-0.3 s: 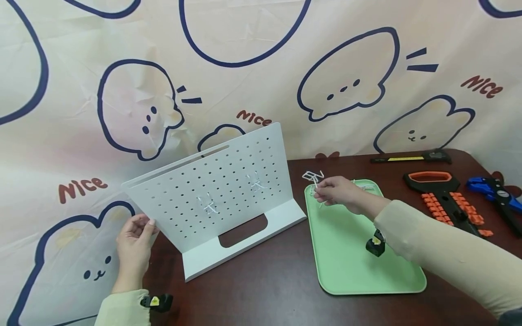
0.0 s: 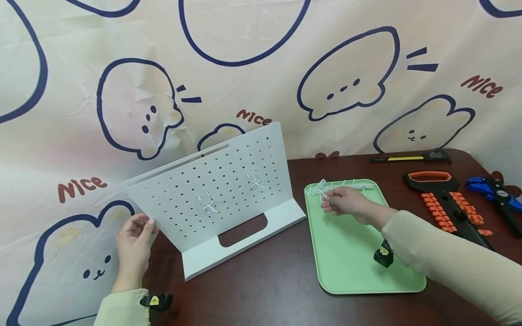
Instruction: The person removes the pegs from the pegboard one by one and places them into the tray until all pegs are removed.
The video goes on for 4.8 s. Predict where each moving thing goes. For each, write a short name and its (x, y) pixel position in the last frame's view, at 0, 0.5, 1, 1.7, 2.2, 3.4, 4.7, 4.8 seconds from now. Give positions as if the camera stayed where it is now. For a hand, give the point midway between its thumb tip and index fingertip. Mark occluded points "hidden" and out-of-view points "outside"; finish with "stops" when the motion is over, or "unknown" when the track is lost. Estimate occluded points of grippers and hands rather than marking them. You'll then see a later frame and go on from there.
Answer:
white metal peg hook: (320, 188) (327, 205) (326, 209) stops
white metal peg hook: (255, 182) (255, 182) (255, 182) (255, 182) (255, 182) (258, 184) (324, 180) (329, 185)
right hand: (319, 200) (325, 219) (321, 224) (316, 227) (310, 220) (263, 191) (331, 183) (336, 187)

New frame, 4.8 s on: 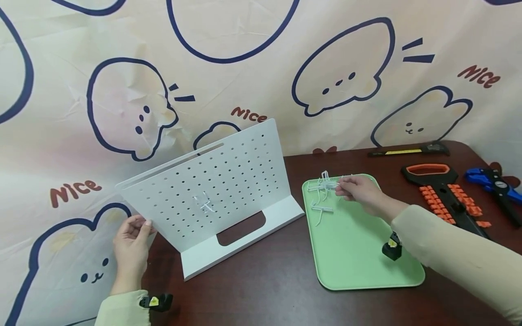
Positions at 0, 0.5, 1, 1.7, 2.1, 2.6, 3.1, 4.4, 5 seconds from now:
white metal peg hook: (326, 181) (346, 199) (346, 206) (340, 209) (341, 207) (336, 206) (334, 208) hidden (334, 209)
right hand: (334, 183) (353, 204) (345, 223) (332, 224) (347, 208) (340, 209) (337, 209) (220, 194) (206, 216)

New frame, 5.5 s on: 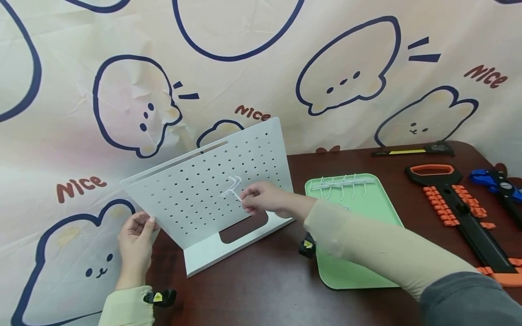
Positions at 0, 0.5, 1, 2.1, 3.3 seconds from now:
white metal peg hook: (232, 188) (284, 173) (314, 177) (359, 202) hidden
right hand: (236, 203) (284, 188) (315, 188) (359, 212) unknown

